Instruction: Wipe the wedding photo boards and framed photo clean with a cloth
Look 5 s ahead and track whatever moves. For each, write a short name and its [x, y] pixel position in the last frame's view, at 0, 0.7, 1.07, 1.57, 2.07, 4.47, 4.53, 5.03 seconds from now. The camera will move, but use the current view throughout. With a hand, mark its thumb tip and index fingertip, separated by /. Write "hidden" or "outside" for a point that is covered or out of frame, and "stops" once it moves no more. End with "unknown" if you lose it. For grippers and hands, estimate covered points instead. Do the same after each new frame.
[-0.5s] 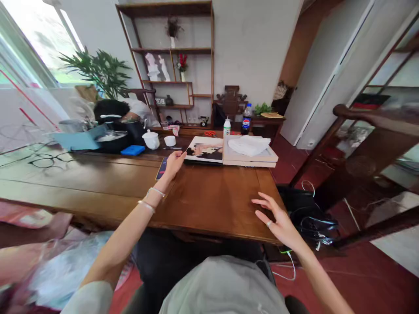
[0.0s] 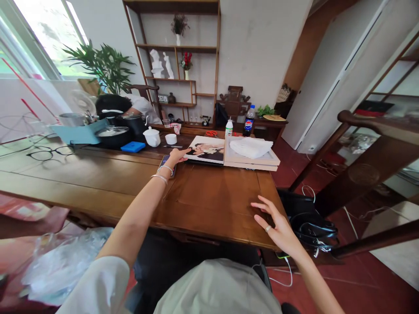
white wedding photo board of a couple: [207, 149] [205, 148] [186, 134] [219, 205] [233, 199] [229, 195] stops
left hand: [192, 149]/[187, 150] [188, 149]/[188, 146] [156, 143]/[159, 140] [183, 175]/[184, 176] [204, 191]/[203, 178] [207, 199]/[202, 184] stops
right hand: [257, 216]/[258, 197] [258, 216]/[258, 197] [261, 212]/[261, 195] [267, 188]/[249, 189] [261, 198]/[260, 192] [250, 139]/[251, 140] [251, 138]/[251, 138] [265, 157]/[259, 154]

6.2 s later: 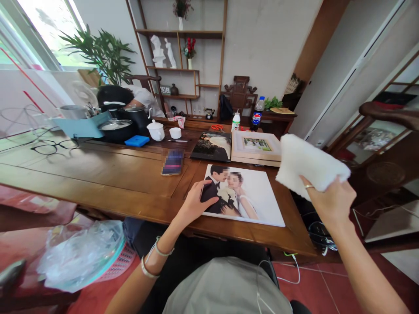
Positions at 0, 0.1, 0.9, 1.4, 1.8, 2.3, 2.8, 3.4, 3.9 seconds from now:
white cloth: [308, 166] [314, 163] [276, 183] [273, 184] [270, 188] [265, 185] [256, 209] [258, 192] [263, 179]
left hand: [216, 198]/[212, 183] [216, 197]/[212, 183] [214, 196]/[214, 180] [217, 191]/[218, 179] stops
right hand: [306, 177]/[312, 175] [309, 183]/[306, 181] [262, 192]/[258, 190] [264, 197]/[263, 198] [266, 206]/[263, 209] [264, 198]/[264, 203] [272, 245]/[259, 248] [260, 214]/[252, 216] [257, 188]/[255, 190]

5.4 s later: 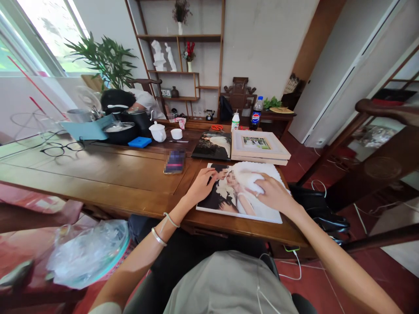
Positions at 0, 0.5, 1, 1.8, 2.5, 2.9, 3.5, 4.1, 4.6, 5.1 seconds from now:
white cloth: [256, 179] [244, 199] [242, 189] [230, 167] [260, 189] [254, 182] [247, 207] [264, 205] [253, 173] [245, 192]
right hand: [254, 190]/[251, 188] [241, 229]/[235, 224] [225, 210]/[223, 204] [222, 169]/[217, 170] [266, 211]/[254, 211] [254, 198]/[247, 198] [249, 239]/[239, 232] [264, 235]/[261, 235] [248, 185]/[244, 181] [237, 217]/[232, 210]

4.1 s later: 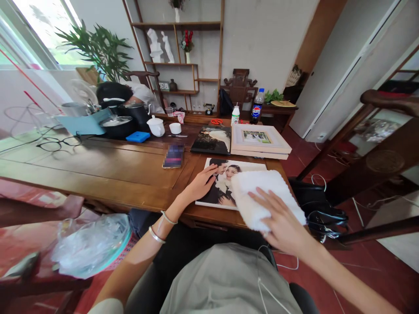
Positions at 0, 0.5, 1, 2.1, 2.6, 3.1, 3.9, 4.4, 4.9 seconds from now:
white cloth: [264, 199] [253, 167] [245, 186] [229, 162] [248, 165] [248, 191] [252, 193] [264, 180] [258, 168]
right hand: [264, 228]/[260, 229] [248, 179]/[244, 175] [237, 211]/[231, 204] [220, 161]/[220, 166] [243, 165]/[242, 167] [246, 218]/[234, 213] [255, 222]/[246, 222] [261, 199]/[254, 196] [251, 181]/[247, 177]

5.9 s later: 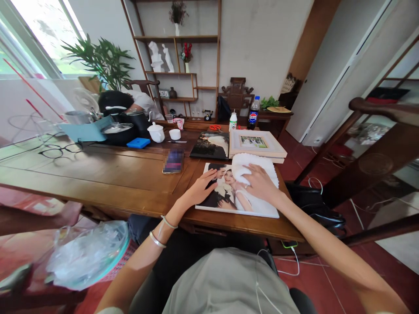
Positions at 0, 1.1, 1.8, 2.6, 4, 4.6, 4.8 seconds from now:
white cloth: [253, 170] [242, 200] [239, 198] [230, 205] [242, 193] [249, 171] [238, 186]
right hand: [241, 182]/[241, 178] [228, 227]/[229, 218] [223, 227]/[222, 217] [213, 235]/[213, 222] [243, 218]/[230, 215] [244, 184]/[237, 181] [234, 213]/[229, 209]

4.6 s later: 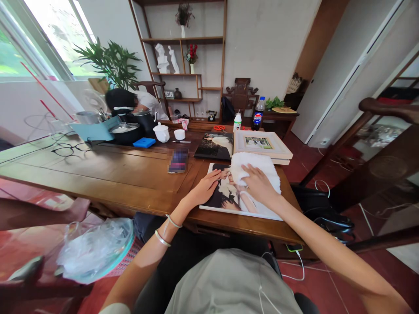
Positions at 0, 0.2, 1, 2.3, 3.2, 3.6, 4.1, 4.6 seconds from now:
white cloth: [254, 172] [243, 187] [247, 186] [259, 178] [255, 174] [252, 187] [251, 173] [245, 201]
right hand: [249, 185]/[242, 182] [239, 214]/[233, 210] [240, 207]/[235, 205] [252, 187]/[249, 185] [247, 188]/[243, 184] [241, 207]/[236, 201] [244, 184]/[241, 179] [230, 229]/[228, 220]

